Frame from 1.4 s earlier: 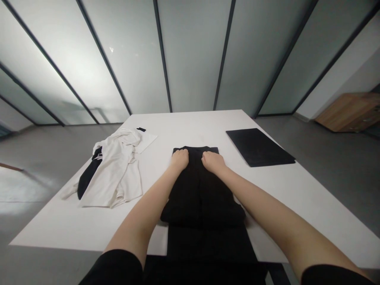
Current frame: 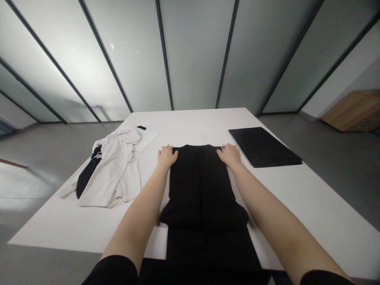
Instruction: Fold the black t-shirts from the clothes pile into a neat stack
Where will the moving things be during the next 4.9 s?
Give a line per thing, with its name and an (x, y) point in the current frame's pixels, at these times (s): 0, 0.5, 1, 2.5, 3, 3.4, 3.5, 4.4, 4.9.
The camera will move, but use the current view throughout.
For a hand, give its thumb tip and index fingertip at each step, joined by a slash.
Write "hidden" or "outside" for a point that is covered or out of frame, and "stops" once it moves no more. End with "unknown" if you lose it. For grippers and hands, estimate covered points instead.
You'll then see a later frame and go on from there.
left hand: (176, 151)/(173, 149) (180, 151)/(177, 153) (177, 145)/(180, 147) (180, 147)/(177, 147) (178, 157)/(179, 147) (180, 150)/(181, 152) (180, 151)/(181, 151) (183, 147)/(184, 145) (179, 143)/(177, 139)
right hand: (218, 150)/(221, 149) (215, 152)/(218, 154) (215, 147)/(216, 149) (216, 148)/(217, 146) (214, 154)/(214, 153) (212, 155)/(210, 151) (212, 156)/(208, 152) (214, 151)/(211, 142) (218, 150)/(218, 135)

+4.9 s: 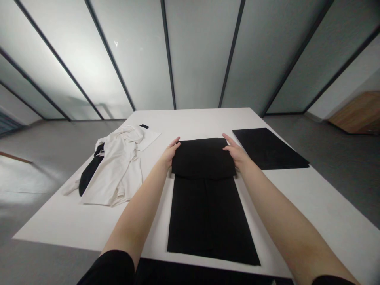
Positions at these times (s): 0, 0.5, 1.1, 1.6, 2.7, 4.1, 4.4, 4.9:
left hand: (182, 143)/(179, 138) (183, 147)/(186, 148) (182, 150)/(188, 153) (178, 161)/(173, 154) (182, 175)/(178, 167) (182, 173)/(176, 164) (180, 176)/(175, 177) (182, 175)/(178, 177)
right hand: (222, 150)/(221, 136) (218, 153)/(216, 149) (219, 151)/(216, 154) (232, 162)/(233, 155) (225, 175)/(222, 167) (227, 170)/(231, 162) (226, 175)/(232, 179) (223, 173)/(222, 171)

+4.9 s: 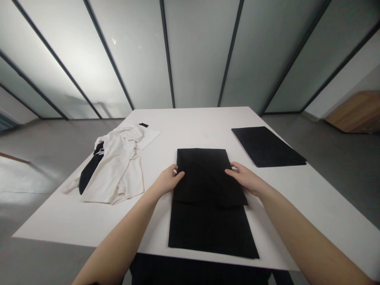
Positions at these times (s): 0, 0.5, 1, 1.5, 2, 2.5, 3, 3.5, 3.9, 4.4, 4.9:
black t-shirt: (208, 199) (208, 199) (207, 198) (200, 183) (199, 183) (199, 185) (199, 185) (200, 184) (198, 171) stops
left hand: (183, 173)/(179, 174) (187, 167)/(187, 168) (183, 169)/(178, 177) (177, 161)/(173, 169) (182, 168)/(177, 168) (182, 178)/(177, 174) (177, 172)/(172, 178) (183, 181)/(173, 188) (178, 165)/(173, 174) (177, 165)/(171, 173) (181, 171)/(175, 175)
right hand: (223, 170)/(222, 168) (224, 169)/(222, 169) (224, 169)/(225, 173) (223, 160)/(221, 161) (219, 171)/(221, 158) (221, 182)/(217, 179) (219, 178)/(225, 183) (219, 186)/(221, 188) (220, 169)/(223, 176) (220, 172)/(222, 173) (217, 174)/(217, 174)

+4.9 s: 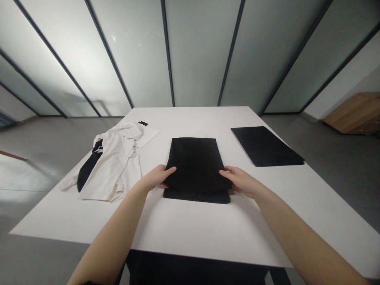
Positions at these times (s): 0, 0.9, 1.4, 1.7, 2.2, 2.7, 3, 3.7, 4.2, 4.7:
left hand: (179, 169)/(173, 173) (179, 168)/(177, 167) (179, 161)/(178, 154) (177, 164)/(167, 150) (183, 173)/(182, 171) (179, 196)/(179, 190) (178, 193)/(175, 190) (183, 196)/(183, 194) (169, 194)/(174, 190) (173, 185)/(180, 183)
right hand: (216, 172)/(215, 172) (215, 177)/(211, 169) (215, 168)/(214, 160) (216, 171)/(218, 156) (218, 171)/(216, 157) (204, 200)/(199, 190) (205, 194)/(204, 192) (209, 197)/(206, 193) (220, 198)/(214, 193) (224, 184)/(213, 180)

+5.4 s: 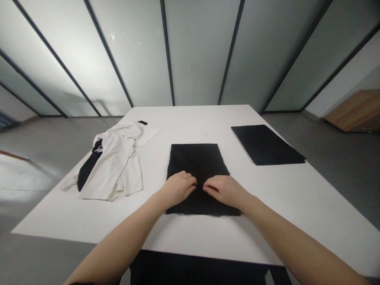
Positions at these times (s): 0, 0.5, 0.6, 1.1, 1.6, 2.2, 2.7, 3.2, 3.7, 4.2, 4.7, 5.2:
left hand: (195, 187)/(193, 188) (195, 183)/(195, 169) (194, 182)/(192, 166) (176, 162)/(175, 156) (171, 164)/(170, 158) (176, 160)/(175, 158) (180, 150)/(178, 147) (177, 147)/(176, 142) (177, 144)/(174, 139) (175, 146)/(173, 138) (189, 147)/(192, 139) (185, 152)/(183, 146)
right hand: (204, 187)/(204, 191) (200, 186)/(199, 169) (201, 182)/(201, 167) (220, 164)/(217, 154) (222, 167)/(220, 159) (220, 165)/(218, 157) (213, 154)/(216, 145) (213, 148)/(214, 139) (213, 146)/(211, 137) (210, 146)/(215, 133) (200, 145)/(195, 138) (198, 153)/(201, 145)

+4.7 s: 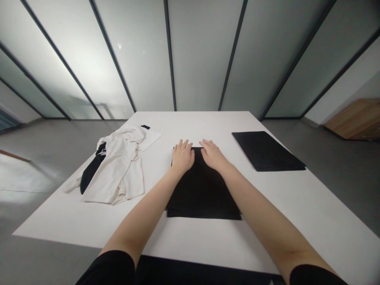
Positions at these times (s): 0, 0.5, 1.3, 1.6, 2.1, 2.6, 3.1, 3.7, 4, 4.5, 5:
black t-shirt: (201, 182) (199, 183) (200, 183) (200, 183) (200, 183) (200, 182) (201, 190) (205, 216) (204, 215) stops
left hand: (192, 152)/(194, 144) (187, 157)/(186, 151) (176, 179)/(171, 179) (171, 209)/(161, 212) (177, 185)/(167, 194) (177, 175)/(172, 179) (182, 183)/(181, 178) (196, 186)/(200, 178) (199, 189)/(197, 173) (197, 171)/(197, 170) (197, 174)/(194, 162)
right hand: (202, 150)/(197, 143) (200, 158)/(202, 150) (227, 178)/(225, 168) (231, 207)/(220, 187) (227, 181)/(227, 176) (220, 186)/(225, 187) (223, 192)/(218, 187) (205, 187)/(196, 177) (202, 191)/(198, 176) (200, 170)/(199, 171) (197, 174)/(197, 164)

